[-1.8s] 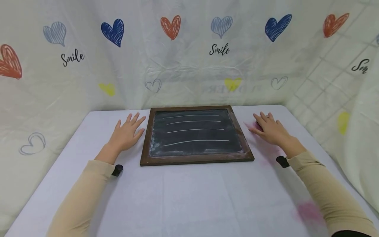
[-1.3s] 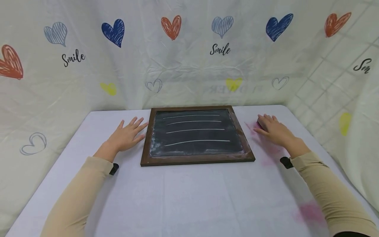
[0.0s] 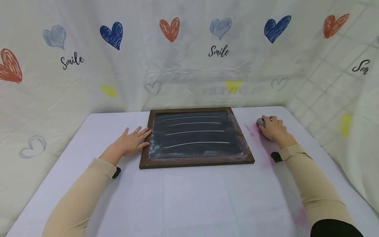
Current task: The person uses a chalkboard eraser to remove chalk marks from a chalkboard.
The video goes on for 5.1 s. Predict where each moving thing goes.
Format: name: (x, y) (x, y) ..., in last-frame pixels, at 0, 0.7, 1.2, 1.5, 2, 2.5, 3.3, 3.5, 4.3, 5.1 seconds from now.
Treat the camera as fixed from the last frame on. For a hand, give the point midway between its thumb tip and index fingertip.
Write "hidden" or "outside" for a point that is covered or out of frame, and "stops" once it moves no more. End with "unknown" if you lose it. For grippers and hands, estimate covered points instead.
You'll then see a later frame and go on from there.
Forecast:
small gray chalkboard eraser: (264, 122) (263, 121) (256, 120) (252, 122) (240, 128) (229, 138) (221, 140) (217, 140) (183, 144) (162, 147)
right hand: (268, 121) (267, 118) (259, 119) (255, 120) (243, 128) (233, 139) (225, 142) (220, 142) (185, 145) (164, 150)

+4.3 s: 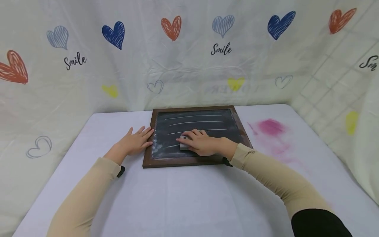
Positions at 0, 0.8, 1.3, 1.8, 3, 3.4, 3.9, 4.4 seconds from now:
small gray chalkboard eraser: (186, 143) (164, 147) (193, 139) (222, 139) (170, 144) (164, 145) (200, 137) (223, 135)
right hand: (187, 144) (166, 149) (195, 141) (224, 140) (172, 145) (166, 146) (202, 138) (226, 136)

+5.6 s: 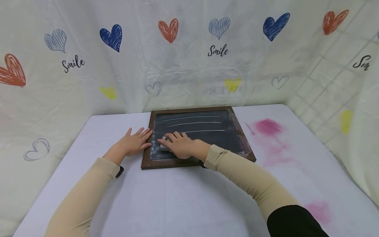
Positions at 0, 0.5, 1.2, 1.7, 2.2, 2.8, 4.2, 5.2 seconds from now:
small gray chalkboard eraser: (166, 144) (202, 138) (220, 136) (181, 142) (164, 144) (189, 138) (220, 128) (187, 130)
right hand: (168, 145) (204, 139) (222, 137) (183, 143) (165, 145) (191, 139) (223, 128) (189, 131)

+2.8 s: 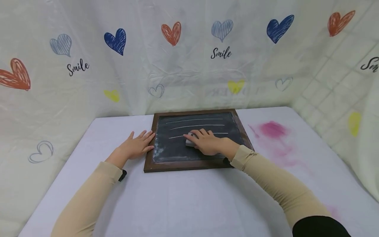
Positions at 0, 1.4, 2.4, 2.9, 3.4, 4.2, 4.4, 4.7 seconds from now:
small gray chalkboard eraser: (192, 140) (223, 130) (190, 133) (169, 136) (164, 138) (177, 137) (189, 136) (216, 130)
right hand: (194, 141) (226, 131) (192, 134) (170, 137) (166, 138) (179, 138) (191, 136) (217, 131)

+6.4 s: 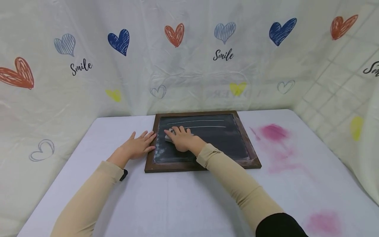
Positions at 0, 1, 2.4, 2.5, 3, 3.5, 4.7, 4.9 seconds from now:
small gray chalkboard eraser: (171, 136) (222, 128) (170, 134) (173, 133) (205, 127) (222, 124) (205, 123) (199, 122)
right hand: (173, 136) (226, 128) (173, 135) (175, 134) (208, 127) (225, 123) (207, 121) (201, 122)

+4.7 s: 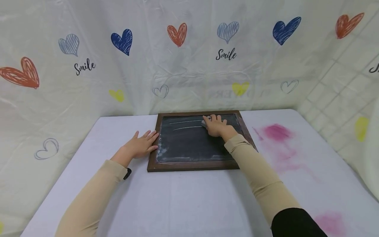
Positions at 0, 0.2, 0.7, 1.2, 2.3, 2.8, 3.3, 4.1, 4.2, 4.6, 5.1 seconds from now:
small gray chalkboard eraser: (208, 122) (201, 122) (180, 125) (168, 128) (210, 123) (224, 123) (219, 123) (171, 134) (171, 133) (188, 127) (219, 121)
right hand: (210, 121) (203, 121) (182, 125) (170, 129) (212, 122) (227, 121) (221, 121) (173, 134) (173, 134) (190, 126) (221, 119)

